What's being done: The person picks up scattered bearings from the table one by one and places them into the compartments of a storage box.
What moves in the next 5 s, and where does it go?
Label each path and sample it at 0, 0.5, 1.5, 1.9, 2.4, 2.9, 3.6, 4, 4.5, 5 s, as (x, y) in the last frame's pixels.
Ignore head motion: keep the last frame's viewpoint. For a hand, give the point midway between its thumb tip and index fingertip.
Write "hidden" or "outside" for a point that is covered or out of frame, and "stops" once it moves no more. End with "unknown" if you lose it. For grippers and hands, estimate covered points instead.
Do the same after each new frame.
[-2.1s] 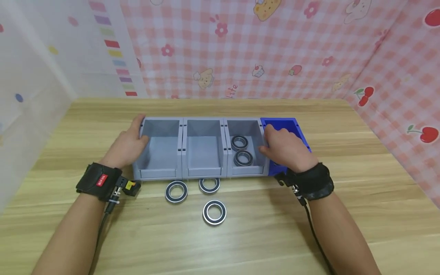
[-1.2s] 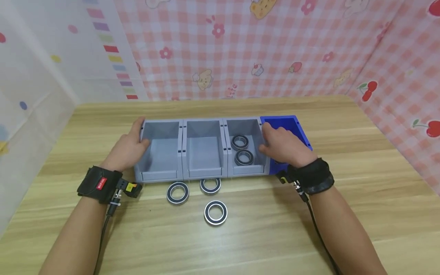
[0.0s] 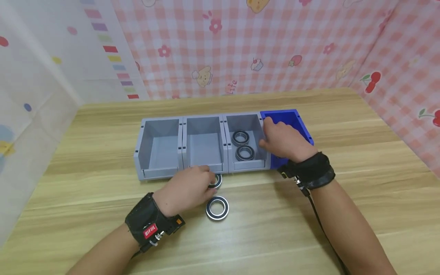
black and silver ball bearing: (214, 180) (217, 187) (221, 196) (221, 194) (208, 168) (206, 145) (214, 123) (215, 126) hidden hidden
left hand: (214, 187) (216, 192) (223, 194) (224, 192) (215, 171) (214, 147) (219, 129) (216, 131) (211, 135) (211, 135)

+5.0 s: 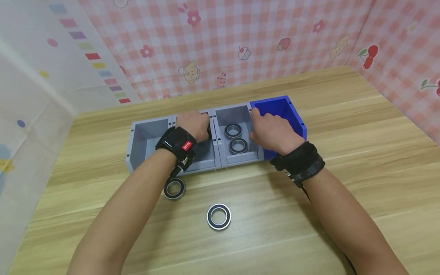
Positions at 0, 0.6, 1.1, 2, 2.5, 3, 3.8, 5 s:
black and silver ball bearing: (175, 188) (175, 188) (175, 188) (175, 188) (175, 188) hidden hidden (191, 165)
left hand: (201, 132) (201, 133) (201, 133) (196, 149) (185, 170) (190, 181) (181, 185) (193, 166)

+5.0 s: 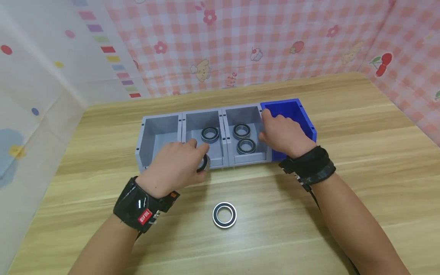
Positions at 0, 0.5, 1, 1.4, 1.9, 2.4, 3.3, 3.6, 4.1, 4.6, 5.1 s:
black and silver ball bearing: (201, 163) (207, 148) (213, 142) (216, 143) hidden hidden (211, 149) stops
left hand: (203, 164) (210, 149) (214, 146) (213, 148) (215, 145) (215, 145) (226, 165) (227, 197) (233, 215) (232, 216) (227, 210)

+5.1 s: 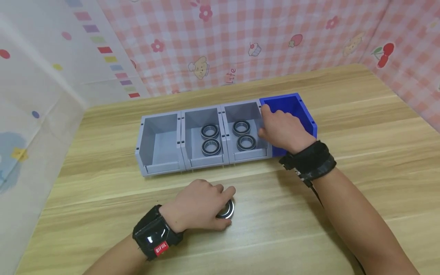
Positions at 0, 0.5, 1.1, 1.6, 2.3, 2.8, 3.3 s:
black and silver ball bearing: (223, 208) (195, 169) (167, 144) (161, 131) (161, 131) (171, 139) hidden
left hand: (227, 208) (201, 170) (176, 144) (171, 133) (169, 135) (175, 142) (175, 144)

